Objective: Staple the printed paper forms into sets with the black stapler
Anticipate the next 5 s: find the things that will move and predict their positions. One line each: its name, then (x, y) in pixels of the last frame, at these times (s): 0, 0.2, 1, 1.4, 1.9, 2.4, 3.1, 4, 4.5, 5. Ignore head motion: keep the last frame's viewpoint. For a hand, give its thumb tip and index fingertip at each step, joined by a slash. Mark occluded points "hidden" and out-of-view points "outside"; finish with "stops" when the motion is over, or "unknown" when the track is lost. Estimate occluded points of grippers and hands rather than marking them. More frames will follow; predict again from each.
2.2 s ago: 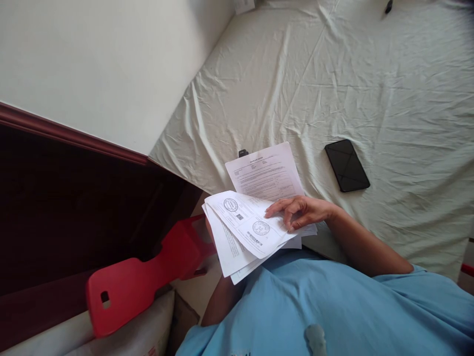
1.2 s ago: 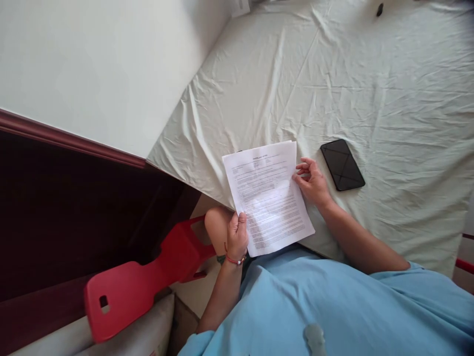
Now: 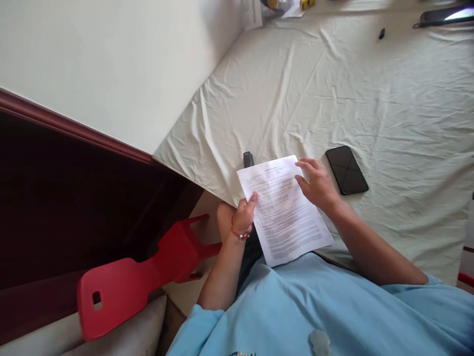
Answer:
stack of printed paper forms: (284, 209) (288, 213) (292, 220) (288, 212) (287, 209) (291, 215) (288, 212) (272, 204) (273, 204) (265, 203)
left hand: (257, 192)/(263, 191) (261, 194)/(268, 192) (257, 197)/(262, 198) (257, 193)/(257, 193) (257, 192)/(258, 192) (259, 195)/(262, 198) (272, 216)/(275, 212) (259, 211)/(259, 207) (258, 211)/(260, 208) (253, 213)/(253, 208)
right hand: (297, 176)/(292, 164) (282, 163)/(273, 157) (260, 177)/(263, 182) (259, 172)/(262, 175) (260, 175)/(246, 180) (262, 168)/(256, 163) (269, 161)/(268, 163) (331, 171)/(357, 157) (324, 174)/(350, 159) (316, 179)/(315, 175)

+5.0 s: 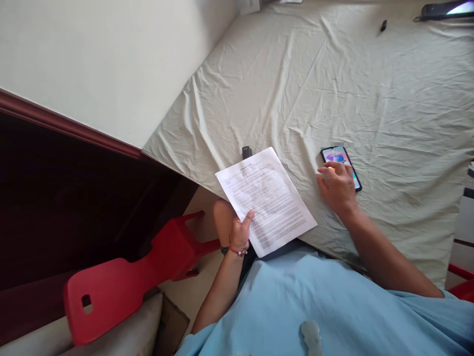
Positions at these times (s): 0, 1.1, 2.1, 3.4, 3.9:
left hand: (254, 210)/(253, 205) (255, 208)/(252, 204) (255, 208)/(252, 203) (254, 218)/(253, 207) (262, 217)/(264, 211)
right hand: (317, 174)/(316, 171) (353, 180)/(348, 178) (339, 182)/(335, 178) (281, 187)/(279, 189) (285, 169)/(286, 173)

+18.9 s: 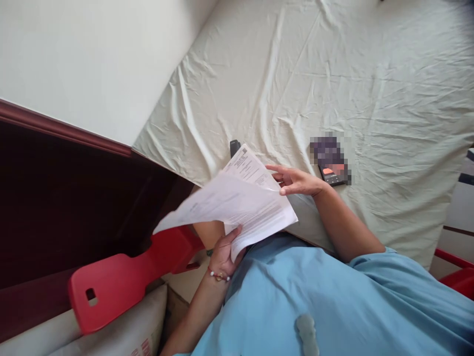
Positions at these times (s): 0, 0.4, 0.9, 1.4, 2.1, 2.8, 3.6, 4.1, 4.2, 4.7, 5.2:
stack of printed paper forms: (244, 203) (259, 200) (261, 196) (263, 198) (273, 209) (274, 206) (279, 204) (276, 201) (277, 201) (275, 202) (276, 207)
left hand: (244, 226)/(245, 224) (251, 229)/(250, 221) (230, 201)/(235, 193) (242, 199)/(244, 192) (254, 205)/(257, 197) (249, 197)/(255, 189) (244, 184)/(247, 189) (244, 178)/(245, 183) (244, 178)/(245, 184) (244, 180)/(245, 185) (245, 183)/(248, 189)
right hand: (280, 191)/(262, 168) (275, 177)/(270, 177) (272, 177)/(268, 178) (273, 174)/(268, 173) (239, 172)/(237, 171) (224, 179)/(234, 182) (246, 165)/(248, 169) (244, 163)/(248, 166) (244, 162)/(248, 166) (245, 164)/(231, 164) (251, 162)/(246, 156)

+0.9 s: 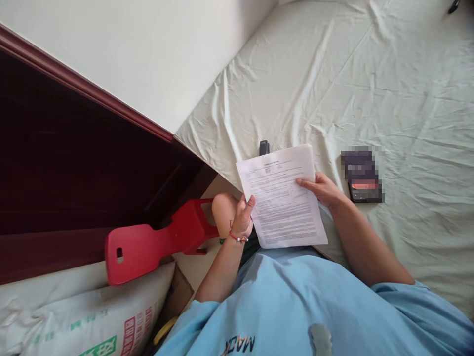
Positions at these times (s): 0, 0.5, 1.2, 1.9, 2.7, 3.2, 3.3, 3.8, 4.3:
stack of printed paper forms: (283, 198) (285, 200) (294, 212) (295, 210) (298, 209) (295, 206) (296, 206) (294, 206) (295, 212)
left hand: (255, 196)/(259, 190) (265, 196)/(267, 191) (276, 204)/(279, 198) (273, 196)/(277, 189) (267, 183)/(269, 188) (268, 177)/(267, 183) (268, 178)/(267, 184) (267, 180)/(267, 185) (268, 182)/(269, 189)
right hand: (298, 181)/(293, 181) (299, 178)/(293, 177) (269, 170)/(265, 169) (253, 174)/(261, 180) (271, 165)/(273, 170) (270, 163)/(273, 167) (270, 163)/(273, 167) (271, 164)/(258, 162) (278, 163)/(273, 157)

